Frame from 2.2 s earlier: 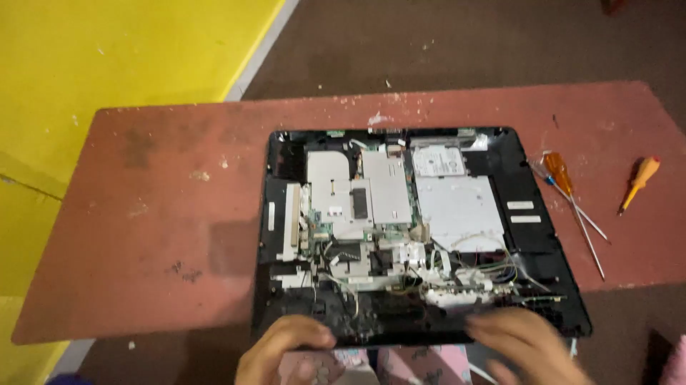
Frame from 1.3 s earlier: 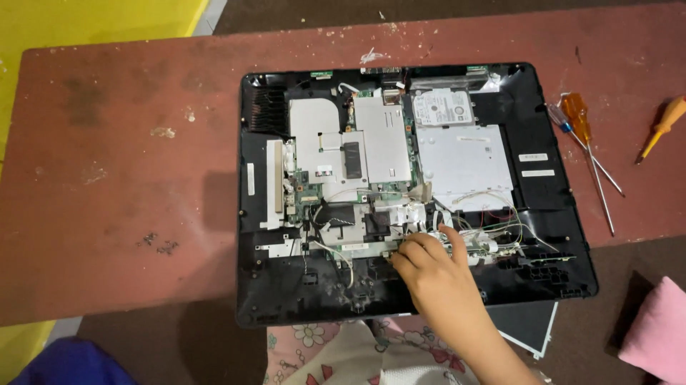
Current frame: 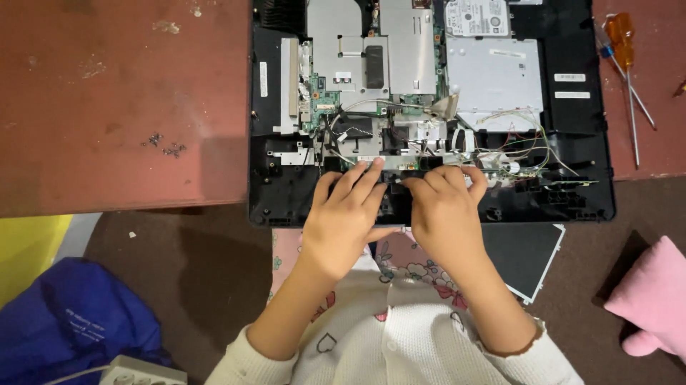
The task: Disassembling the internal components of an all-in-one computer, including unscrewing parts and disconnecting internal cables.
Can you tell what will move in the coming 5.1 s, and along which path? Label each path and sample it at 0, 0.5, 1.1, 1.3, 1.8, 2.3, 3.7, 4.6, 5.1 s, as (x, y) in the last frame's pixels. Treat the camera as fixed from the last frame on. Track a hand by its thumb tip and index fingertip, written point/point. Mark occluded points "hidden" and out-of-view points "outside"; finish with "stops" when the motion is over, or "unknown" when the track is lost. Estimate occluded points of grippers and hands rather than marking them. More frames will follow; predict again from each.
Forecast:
open black all-in-one computer chassis: (427, 96) (427, 96) (427, 96) (427, 96) (427, 96) (427, 96) (427, 96) (427, 96) (427, 114)
thin gray cable: (498, 128) (506, 131) (471, 167) (477, 158) (613, 171) hidden (511, 260) stops
left hand: (410, 220)/(383, 185) (408, 223)/(384, 188) (398, 231)/(382, 190) (397, 232)/(381, 187) (398, 233)/(384, 188) (378, 229)/(384, 179) (329, 225)/(320, 176) (371, 270)/(380, 222) (260, 200)/(232, 150)
right hand: (417, 189)/(406, 184) (412, 190)/(406, 181) (501, 175)/(499, 125) (483, 176)/(459, 128) outside unknown

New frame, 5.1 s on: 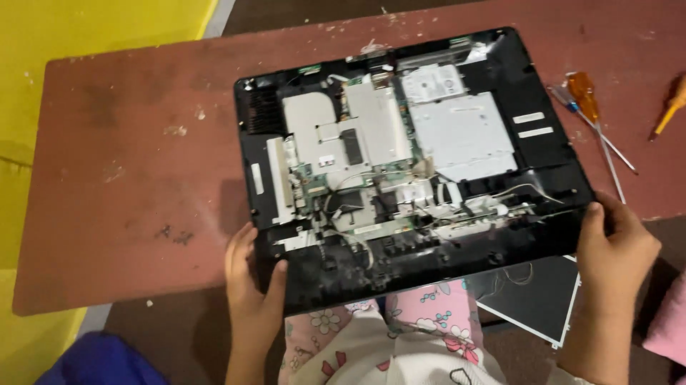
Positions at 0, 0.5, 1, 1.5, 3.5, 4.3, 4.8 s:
open black all-in-one computer chassis: (405, 169) (405, 162) (402, 162) (401, 158) (389, 146) (395, 146) (400, 148)
gray display cable with gold connector: (370, 173) (370, 173) (361, 174) (355, 176) (294, 231) (295, 262) (295, 262)
black cable with white connector: hidden hidden hidden hidden (401, 176) (404, 167) (406, 162)
left hand: (283, 265)/(257, 230) (270, 273)/(266, 239) (272, 271)/(270, 240) (273, 269)/(271, 243) (299, 267)/(312, 246) (287, 224)/(278, 194) (288, 228)/(280, 198)
right hand: (599, 210)/(606, 196) (582, 193)/(590, 189) (350, 218)/(339, 208) (340, 190)/(315, 181) (313, 305)/(301, 293) (410, 173)/(414, 168) (407, 169)/(413, 169)

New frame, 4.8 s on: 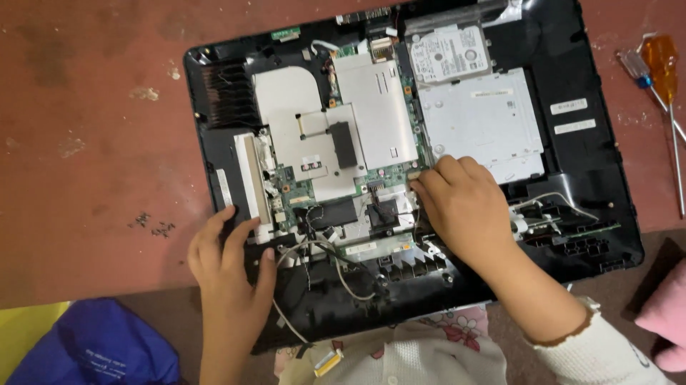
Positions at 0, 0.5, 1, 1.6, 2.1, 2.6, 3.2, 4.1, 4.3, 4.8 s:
black cable with white connector: (416, 184) (414, 187) (414, 184) (458, 233) (450, 236) (448, 237) (446, 232) (450, 228) (450, 223) (448, 229)
right hand: (416, 181)/(425, 183) (416, 186)/(422, 188) (422, 187)/(426, 182) (484, 242)/(471, 234) (479, 244)/(455, 237) (459, 242)/(460, 240) (456, 240)/(461, 243) (469, 231)/(473, 231) (471, 227)/(470, 219) (477, 254)/(463, 241)

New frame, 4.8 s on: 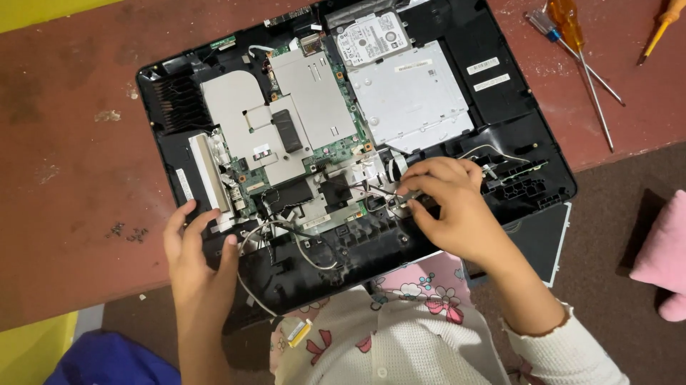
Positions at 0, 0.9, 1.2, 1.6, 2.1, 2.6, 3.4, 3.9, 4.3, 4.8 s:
open black all-in-one computer chassis: (352, 148) (351, 147) (357, 153) (357, 149) (348, 155) (345, 160) (356, 165) (365, 163) stops
long screwdriver with translucent amber handle: (581, 55) (581, 55) (581, 55) (581, 55) (581, 55) (581, 55) (581, 55) (581, 55) (559, 35) outside
left hand: (234, 244)/(217, 216) (235, 246)/(219, 213) (236, 257)/(222, 219) (237, 246)/(225, 219) (233, 217)/(210, 181) (233, 216)/(216, 182) (236, 224)/(225, 192) (247, 228)/(224, 192) (243, 195)/(212, 163) (243, 188)/(211, 159)
right hand: (417, 209)/(402, 199) (412, 217)/(396, 205) (412, 222)/(394, 204) (389, 182)/(351, 156) (373, 189)/(350, 164) (312, 118)/(295, 96) (298, 89)/(282, 69) (462, 61)/(453, 32) (567, 66)/(582, 64) outside

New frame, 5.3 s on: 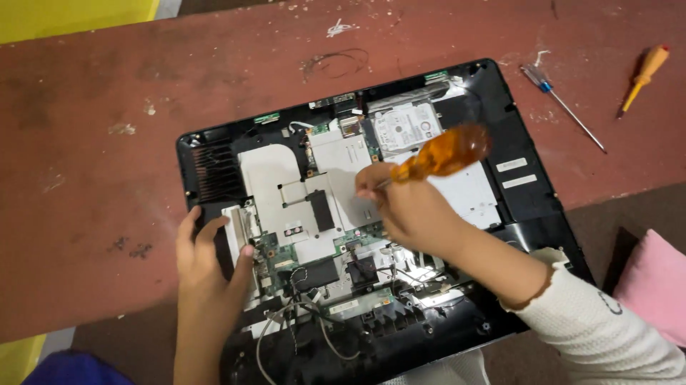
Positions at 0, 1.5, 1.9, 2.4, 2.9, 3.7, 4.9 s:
yellow screwdriver with red cap: (643, 78) (628, 85) (609, 46) (313, 171) (360, 145) (345, 163) (305, 173)
long screwdriver with translucent amber handle: (402, 173) (521, 120) stops
left hand: (250, 255)/(223, 223) (247, 263)/(223, 229) (248, 261)/(225, 228) (298, 243)/(261, 195) (340, 238)/(315, 206) (338, 242)/(317, 214) (340, 182)/(303, 164)
right hand: (383, 193)/(371, 189) (620, 107)/(636, 98) (606, 61)/(608, 40) (321, 206)/(311, 173) (353, 173)/(367, 132) (344, 190)/(346, 175) (330, 200)/(321, 194)

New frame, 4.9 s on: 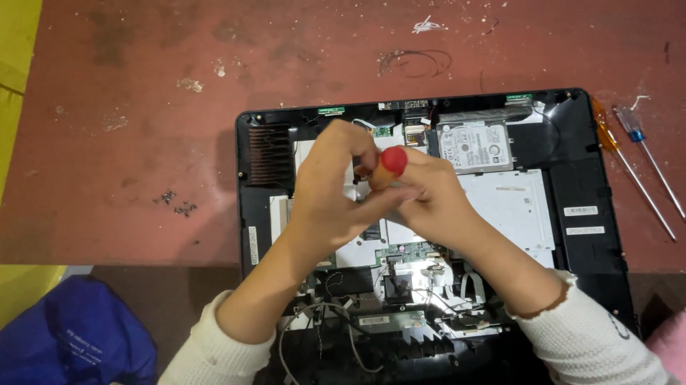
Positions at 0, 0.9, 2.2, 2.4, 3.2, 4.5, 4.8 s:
yellow screwdriver with red cap: (384, 174) (373, 165) (383, 164) (385, 167) (391, 165) (382, 162) (385, 156)
left hand: (411, 186)/(377, 160) (394, 183)/(365, 154) (390, 188)/(377, 166) (380, 184)/(392, 163) (381, 182)/(386, 169) (390, 194)/(370, 173) (388, 189)/(377, 165)
right hand: (386, 198)/(379, 191) (359, 179)/(375, 144) (398, 150)/(380, 132) (373, 190)/(377, 156) (404, 157)/(386, 147) (408, 148)/(376, 121) (394, 153)/(381, 107)

